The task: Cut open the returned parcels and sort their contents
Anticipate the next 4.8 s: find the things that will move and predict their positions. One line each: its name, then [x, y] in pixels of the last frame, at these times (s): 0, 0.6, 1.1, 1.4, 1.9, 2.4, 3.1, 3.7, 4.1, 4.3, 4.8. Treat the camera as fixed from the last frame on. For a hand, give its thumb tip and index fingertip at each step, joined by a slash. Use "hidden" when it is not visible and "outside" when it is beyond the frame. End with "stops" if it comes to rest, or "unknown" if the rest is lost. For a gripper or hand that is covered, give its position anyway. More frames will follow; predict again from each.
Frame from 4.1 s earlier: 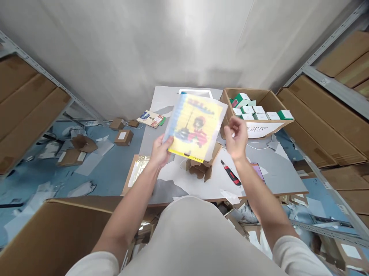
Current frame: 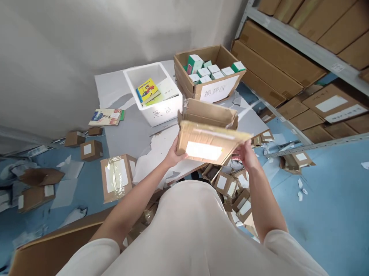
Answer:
translucent white wrapping sleeve: [148, 169] [148, 169] [148, 169] [148, 169] [148, 169] [148, 169] [148, 169] [148, 169] [148, 169] [148, 171] [161, 169]
opened cardboard box: [209, 136] [244, 147] [263, 152] [285, 166] [277, 184] [282, 186] [282, 190] [266, 185] hidden hidden hidden
right hand: [242, 141]/[230, 140] [242, 173]/[274, 166] [258, 173]/[275, 173] [276, 182]/[292, 187] [284, 198]/[288, 198] [282, 200]/[279, 201] [280, 217]/[276, 208] [266, 208]/[270, 200] [241, 183]/[239, 180] [203, 160]/[199, 154] [168, 173]/[171, 156]

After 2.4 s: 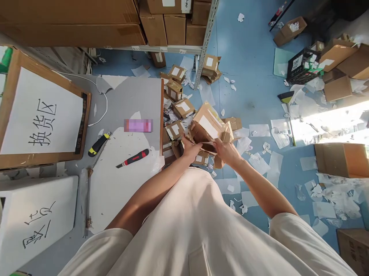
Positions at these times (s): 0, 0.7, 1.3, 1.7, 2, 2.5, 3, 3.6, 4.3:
translucent white wrapping sleeve: [128, 248] [128, 248] [128, 248] [128, 248] [132, 249] [140, 226] [177, 154] [209, 131] hidden
red and black utility knife: [133, 159] [133, 159] [133, 159] [133, 159] [133, 159] [133, 159] [133, 159] [133, 159] [124, 164]
left hand: [203, 142]/[185, 130] [199, 151]/[194, 147] [180, 150]/[174, 144] [142, 202]/[134, 202] [150, 235]/[129, 247] [131, 233]/[133, 228] [161, 172]/[155, 162] [179, 151]/[177, 147] [123, 253]/[126, 247]
right hand: [217, 144]/[218, 143] [228, 152]/[221, 147] [219, 149]/[217, 140] [194, 152]/[192, 149] [150, 184]/[143, 183] [142, 235]/[128, 217] [169, 162]/[171, 158] [205, 142]/[205, 144] [122, 174]/[125, 168]

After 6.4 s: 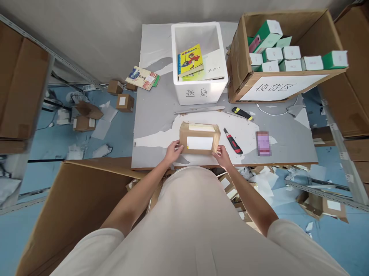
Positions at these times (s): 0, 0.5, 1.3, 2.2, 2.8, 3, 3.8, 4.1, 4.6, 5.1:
small taped cardboard parcel: [199, 139] [198, 143] [200, 138] [201, 139] [200, 140] [200, 138] [200, 133] stops
red and black utility knife: [233, 142] [233, 142] [233, 142] [233, 142] [233, 142] [233, 142] [230, 138] [214, 123] [195, 127] [224, 127]
left hand: [183, 147]/[182, 142] [180, 151]/[181, 145] [184, 142]/[184, 139] [184, 141]/[182, 138] [183, 156]/[182, 146] [187, 152]/[185, 148] [191, 141]/[193, 137] [195, 143]/[196, 137] stops
right hand: [212, 153]/[215, 147] [213, 158]/[216, 147] [217, 144]/[216, 139] [218, 142]/[216, 140] [215, 155]/[214, 145] [214, 151]/[213, 147] [230, 148]/[233, 139] [222, 132]/[217, 122] [207, 130]/[191, 128] [232, 129]/[216, 127]

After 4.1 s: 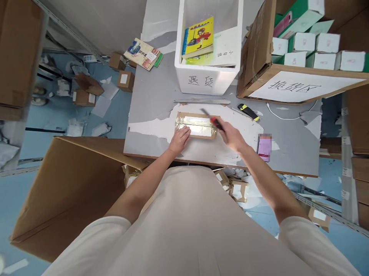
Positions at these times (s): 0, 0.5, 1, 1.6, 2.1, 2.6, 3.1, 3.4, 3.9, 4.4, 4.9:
small taped cardboard parcel: [196, 126] [195, 124] [197, 125] [199, 124] [199, 123] [199, 124] [199, 123] [198, 122] [198, 126] [195, 118] [190, 131]
red and black utility knife: [214, 120] [192, 121] [225, 126] [231, 134] [230, 135] [228, 134] [226, 136] [227, 134] [223, 141] [219, 142] [204, 149]
left hand: [190, 138]/[192, 131] [190, 136]/[192, 131] [190, 136]/[191, 133] [192, 141]/[191, 114] [193, 139]/[191, 114] [193, 140]/[191, 114] [193, 140]/[191, 114] [193, 138]/[191, 113] [191, 137]/[192, 113] [194, 137]/[181, 118] [181, 144]/[181, 133]
right hand: [221, 131]/[218, 119] [205, 126]/[188, 121] [233, 130]/[215, 125] [230, 140]/[232, 130] [230, 139]/[232, 130] [227, 138]/[230, 129] [226, 140]/[228, 130] [227, 139]/[227, 128] [225, 146]/[222, 135] [218, 143]/[222, 137] [204, 151]/[207, 148]

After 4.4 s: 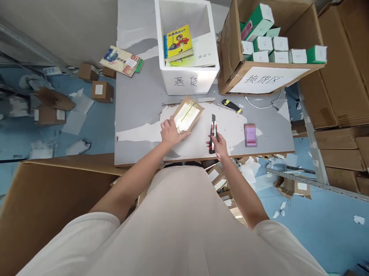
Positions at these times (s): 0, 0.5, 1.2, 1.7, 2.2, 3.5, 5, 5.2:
small taped cardboard parcel: [187, 116] [185, 128] [185, 132] [186, 129] [187, 131] [189, 136] [194, 132] [194, 129]
red and black utility knife: [213, 134] [201, 143] [214, 134] [211, 146] [211, 147] [213, 134] [216, 123] [216, 117]
left hand: [189, 134]/[173, 118] [178, 142]/[175, 132] [166, 134]/[163, 126] [176, 143]/[179, 116] [177, 141]/[179, 118] [174, 137]/[175, 135] [180, 135]/[176, 131] [190, 139]/[188, 132]
right hand: [212, 135]/[214, 130] [201, 145]/[203, 143] [212, 135]/[214, 135] [210, 148]/[213, 139] [212, 153]/[210, 141] [207, 139]/[212, 136] [212, 126]/[216, 128] [213, 124]/[216, 123]

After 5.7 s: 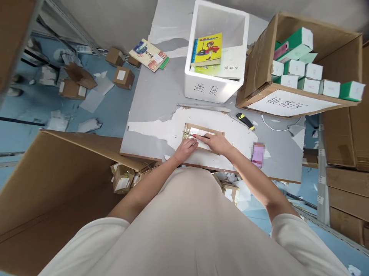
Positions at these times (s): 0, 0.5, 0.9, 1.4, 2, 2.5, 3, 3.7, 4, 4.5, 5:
red and black utility knife: [200, 137] [203, 138] [235, 148] [232, 152] [229, 147] [235, 157] [236, 167] [222, 147] [221, 164] [231, 139] [231, 147]
left hand: [197, 149]/[199, 146] [197, 148]/[199, 145] [197, 147]/[199, 144] [201, 151]/[202, 127] [201, 150]/[201, 124] [201, 149]/[201, 123] [203, 148]/[200, 122] [195, 146]/[192, 134] [205, 124]/[204, 113] [188, 138]/[184, 137] [198, 145]/[197, 123]
right hand: [209, 142]/[194, 135] [215, 143]/[202, 138] [249, 158]/[232, 147] [232, 157]/[232, 147] [235, 156]/[230, 145] [235, 159]/[231, 148] [238, 170]/[237, 158] [223, 148]/[221, 146] [221, 160]/[220, 161] [229, 138]/[228, 139] [230, 147]/[231, 139]

